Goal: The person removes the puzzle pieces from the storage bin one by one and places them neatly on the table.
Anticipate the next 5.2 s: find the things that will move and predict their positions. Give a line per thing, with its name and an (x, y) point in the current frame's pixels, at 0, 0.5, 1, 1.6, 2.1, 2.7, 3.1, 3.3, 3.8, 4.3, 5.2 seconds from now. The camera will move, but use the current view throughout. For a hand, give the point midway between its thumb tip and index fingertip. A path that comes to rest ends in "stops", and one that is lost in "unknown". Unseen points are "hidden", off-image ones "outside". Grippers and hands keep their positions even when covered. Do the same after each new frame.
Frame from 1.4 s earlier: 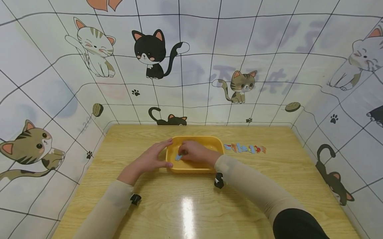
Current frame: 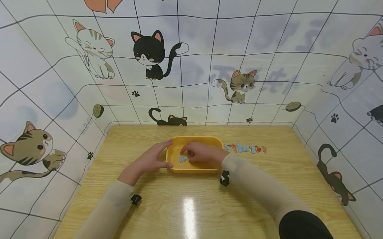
light blue puzzle piece: (183, 159) (182, 159) (183, 159) (188, 154) (201, 146) (226, 139) (241, 138) (250, 137) (265, 139) (271, 144) (270, 147)
right hand: (187, 158) (188, 159) (188, 160) (192, 156) (205, 147) (230, 142) (245, 141) (253, 140) (267, 142) (273, 146) (271, 149)

